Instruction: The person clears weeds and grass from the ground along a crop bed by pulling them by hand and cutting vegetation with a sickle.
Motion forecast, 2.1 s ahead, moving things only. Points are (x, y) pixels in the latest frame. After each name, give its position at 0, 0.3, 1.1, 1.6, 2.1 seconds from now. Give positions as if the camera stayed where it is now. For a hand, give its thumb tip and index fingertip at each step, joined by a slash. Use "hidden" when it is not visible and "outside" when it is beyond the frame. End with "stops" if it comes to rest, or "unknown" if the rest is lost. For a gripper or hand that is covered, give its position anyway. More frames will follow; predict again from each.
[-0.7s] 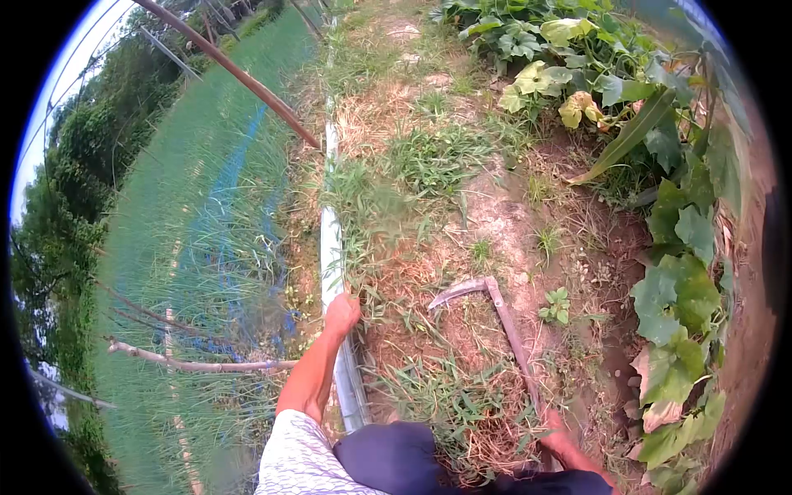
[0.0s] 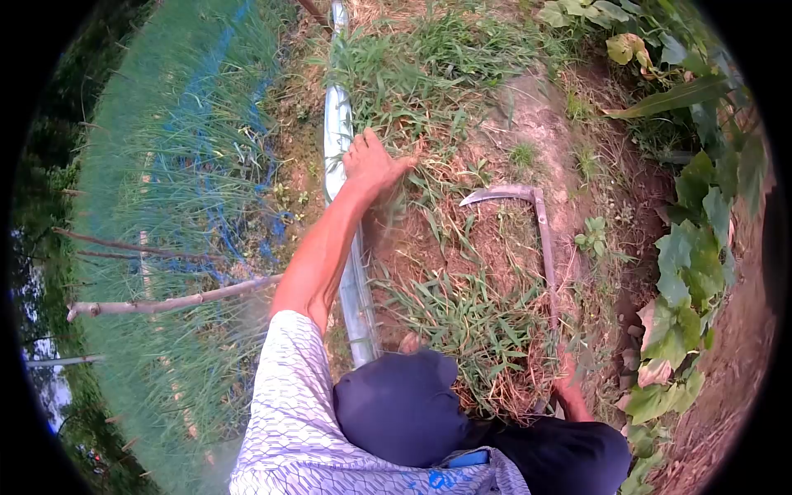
sickle with wooden handle: (546, 241) (544, 237) (542, 235) (543, 238) (559, 158)
clump of green grass weeds: (396, 130) (402, 124) (399, 129) (424, 137) (448, 112)
left hand: (407, 163)/(368, 128) (395, 143)/(377, 133) (396, 131)/(387, 136) (429, 150)/(421, 152) (440, 132)/(444, 111)
right hand: (551, 364)/(554, 356) (551, 367)/(554, 359) (556, 348)/(557, 342) (561, 353)/(563, 349) (558, 277)/(557, 280)

